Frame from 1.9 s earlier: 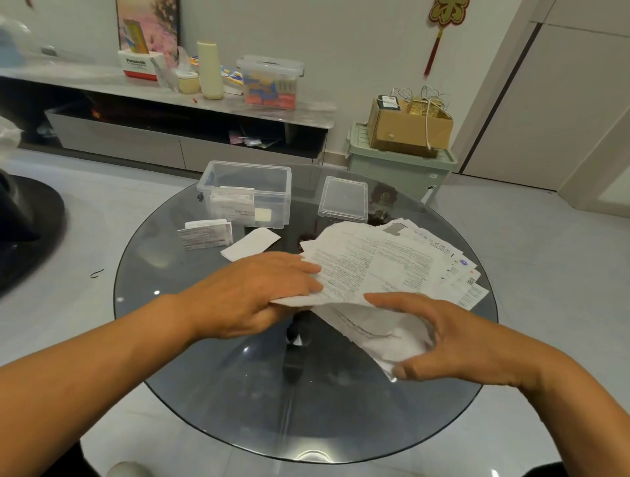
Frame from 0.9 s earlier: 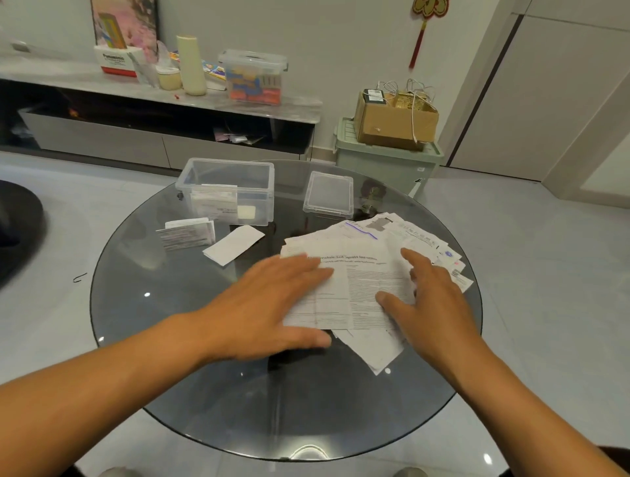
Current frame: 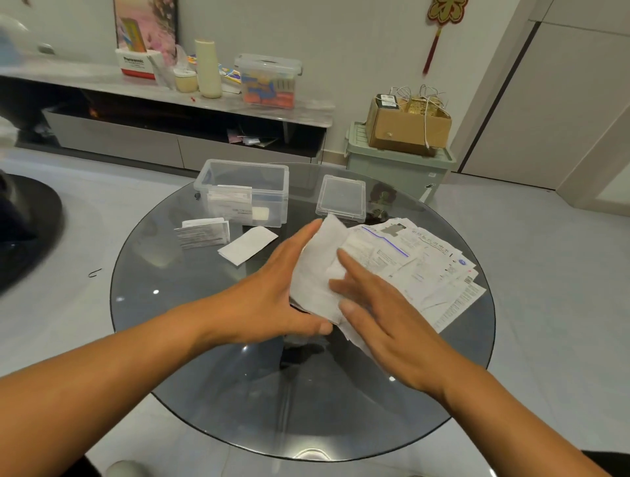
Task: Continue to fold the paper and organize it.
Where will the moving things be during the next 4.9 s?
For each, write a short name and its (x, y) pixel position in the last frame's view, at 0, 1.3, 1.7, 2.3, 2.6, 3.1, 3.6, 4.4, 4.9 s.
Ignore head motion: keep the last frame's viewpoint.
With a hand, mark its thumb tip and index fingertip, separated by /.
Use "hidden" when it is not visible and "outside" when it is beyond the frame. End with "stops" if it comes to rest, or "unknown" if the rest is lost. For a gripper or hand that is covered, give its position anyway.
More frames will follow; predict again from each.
large printed instruction leaflet: (320, 270) (338, 277) (331, 278) (323, 280) (322, 285) (246, 272) (228, 265) (202, 254) (202, 254)
small paper slip with green dot: hidden hidden hidden hidden hidden (312, 269) (325, 276) (327, 279) (318, 288)
left hand: (331, 326)/(327, 222) (322, 291)/(328, 262) (339, 321)/(334, 291) (322, 302)/(312, 261) (321, 306)/(317, 265) (246, 258)/(246, 248) (226, 275)/(231, 274) (300, 289)/(314, 253) (313, 310)/(317, 237)
right hand: (344, 300)/(340, 250) (355, 279)/(373, 247) (354, 262)/(364, 229) (323, 298)/(345, 260) (331, 281)/(348, 277) (321, 264)/(315, 248) (317, 272)/(327, 270) (328, 290)/(335, 275) (337, 287)/(329, 295)

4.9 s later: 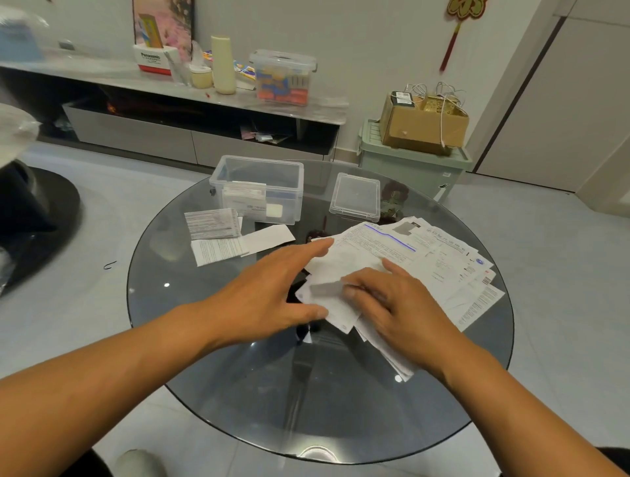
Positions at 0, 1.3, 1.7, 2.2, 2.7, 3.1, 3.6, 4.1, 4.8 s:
small paper slip with green dot: (333, 287) (318, 302) (313, 303) (310, 298) (301, 293) (250, 265) (243, 265) stops
small printed paper slip: (335, 313) (335, 313) (335, 313) (335, 313) (335, 313) (335, 313) (335, 315) (353, 304) (355, 318)
left hand: (326, 309)/(332, 236) (311, 299)/(307, 299) (308, 314)/(315, 293) (300, 303)/(312, 299) (304, 296)/(292, 297) (238, 254)/(232, 252) (316, 307)/(338, 266) (298, 296)/(340, 276) (345, 325)/(332, 305)
right hand: (352, 287)/(343, 294) (329, 296)/(344, 313) (327, 295)/(332, 285) (321, 316)/(320, 288) (323, 314)/(322, 276) (326, 299)/(344, 257) (374, 318)/(340, 276) (360, 311)/(356, 308) (370, 312)/(401, 334)

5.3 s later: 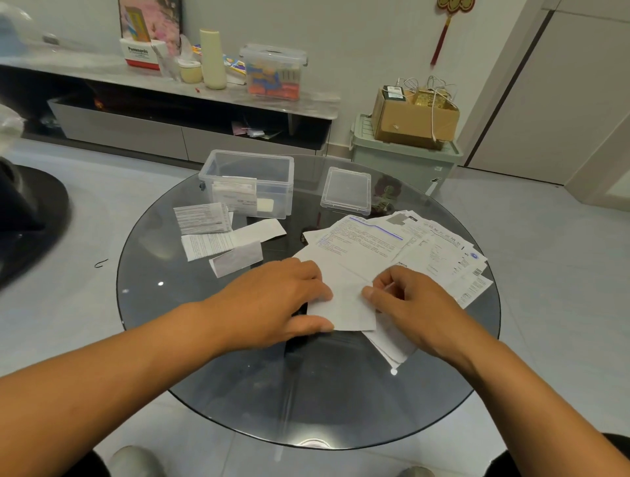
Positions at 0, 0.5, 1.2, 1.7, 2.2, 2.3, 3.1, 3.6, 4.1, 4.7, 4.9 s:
small paper slip with green dot: (235, 260) (235, 260) (235, 260) (235, 260) (267, 258) (286, 263) hidden hidden hidden hidden hidden
small printed paper slip: (342, 307) (333, 298) (325, 270) (306, 275) (286, 274) (285, 276) (299, 263) (291, 258) (300, 251) (314, 242) (315, 234)
plain white folded paper: (258, 232) (258, 232) (258, 232) (258, 232) (258, 232) (258, 232) (257, 234) (269, 267) (270, 273) (304, 252) (302, 255)
left hand: (336, 325)/(333, 295) (336, 311)/(320, 299) (324, 276)/(323, 280) (312, 282)/(309, 265) (263, 271)/(259, 276) (279, 280)/(279, 283) (243, 248)/(236, 233) (263, 260)/(262, 236) (273, 271)/(266, 258) (299, 247)/(297, 248) (294, 252)/(301, 244)
right hand: (367, 287)/(372, 295) (352, 287)/(363, 301) (354, 272)/(363, 243) (325, 281)/(332, 256) (316, 265)/(315, 277) (307, 268)/(312, 278) (311, 270)/(314, 271) (308, 264)/(309, 260) (317, 254)/(315, 258) (320, 251)/(322, 241) (330, 238)/(325, 238)

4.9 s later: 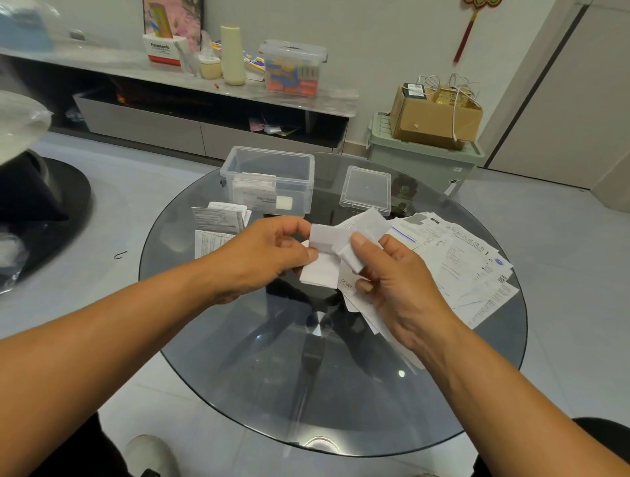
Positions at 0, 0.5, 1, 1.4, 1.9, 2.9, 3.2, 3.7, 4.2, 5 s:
large printed instruction leaflet: (213, 242) (213, 242) (213, 242) (229, 247) (294, 268) hidden hidden hidden hidden hidden
small printed paper slip: (356, 239) (336, 263) (344, 252) (329, 263) (322, 280) (319, 252) (318, 269) (315, 268) (324, 252) (351, 244)
plain white folded paper: (323, 256) (329, 274) hidden hidden hidden hidden hidden hidden hidden hidden
folded printed leaflet: (219, 216) (219, 216) (219, 216) (219, 216) (219, 216) (219, 216) (219, 216) (225, 218) (316, 255) hidden
left hand: (315, 252)/(322, 244) (322, 247)/(330, 243) (325, 262)/(316, 250) (227, 259)/(220, 243) (299, 276)/(301, 245) (313, 258)/(326, 246) (289, 264)/(302, 257) (222, 215)/(217, 216) (308, 254)/(313, 259) (292, 216)/(297, 185)
right hand: (353, 239)/(347, 239) (328, 259)/(338, 274) (343, 237)/(350, 223) (332, 264)/(327, 258) (311, 273)/(302, 264) (326, 245)/(335, 220) (312, 275)/(321, 271) (321, 267)/(332, 283) (325, 245)/(321, 251) (350, 231)/(344, 228)

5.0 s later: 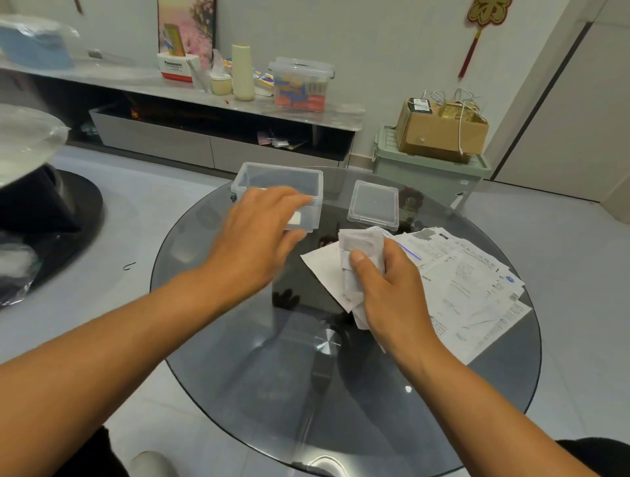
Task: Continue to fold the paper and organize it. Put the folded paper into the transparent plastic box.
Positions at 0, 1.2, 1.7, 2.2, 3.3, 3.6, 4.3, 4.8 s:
small printed paper slip: (360, 261) (271, 220) (263, 226) hidden (251, 213) stops
transparent plastic box: (281, 195) (276, 252) (276, 255) (274, 255) (264, 209) stops
paper sheet with blue stripe: (354, 268) (354, 268) (354, 268) (354, 268) (355, 272) (367, 270) (366, 290) (353, 283)
left hand: (302, 232)/(307, 201) (254, 286)/(270, 218) (257, 283)/(268, 220) (252, 282)/(245, 258) (255, 242)/(246, 179) (277, 257)/(294, 190) (339, 306)/(343, 300) (344, 314)/(341, 270)
right hand: (360, 248)/(354, 245) (276, 215)/(267, 222) (264, 218)/(252, 226) (265, 227)/(264, 227) (343, 279)/(349, 253) (348, 316)/(350, 266) (369, 329)/(361, 293) (371, 285)/(384, 247)

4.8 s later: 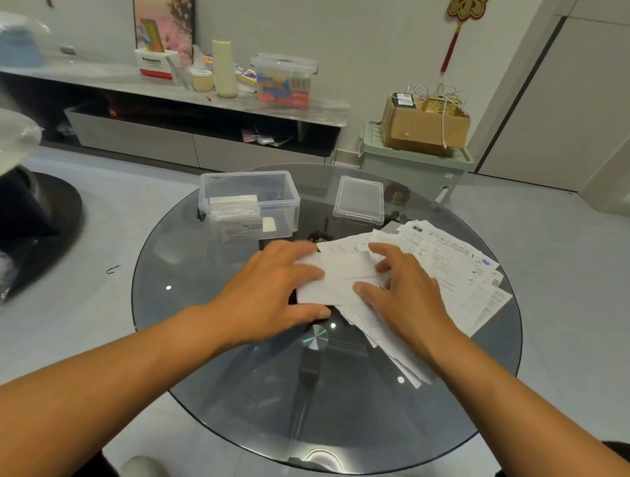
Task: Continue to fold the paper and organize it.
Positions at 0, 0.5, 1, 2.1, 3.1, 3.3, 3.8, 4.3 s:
paper sheet with blue stripe: (338, 278) (340, 278) (323, 294) hidden (276, 256) stops
white paper slip: hidden hidden (321, 273) (345, 281) (346, 289) (353, 313) (336, 297) (339, 298)
left hand: (330, 309)/(327, 266) (322, 298)/(326, 294) (318, 297)/(309, 296) (295, 298)/(337, 296) (341, 335)/(356, 273) (334, 317)/(342, 312) (335, 317)/(334, 243) (330, 318)/(320, 303)
right hand: (357, 280)/(369, 242) (351, 274)/(374, 219) (325, 309)/(322, 281) (339, 291)/(337, 269) (348, 317)/(348, 323) (352, 349)/(345, 322) (347, 296)/(359, 269) (354, 321)/(344, 284)

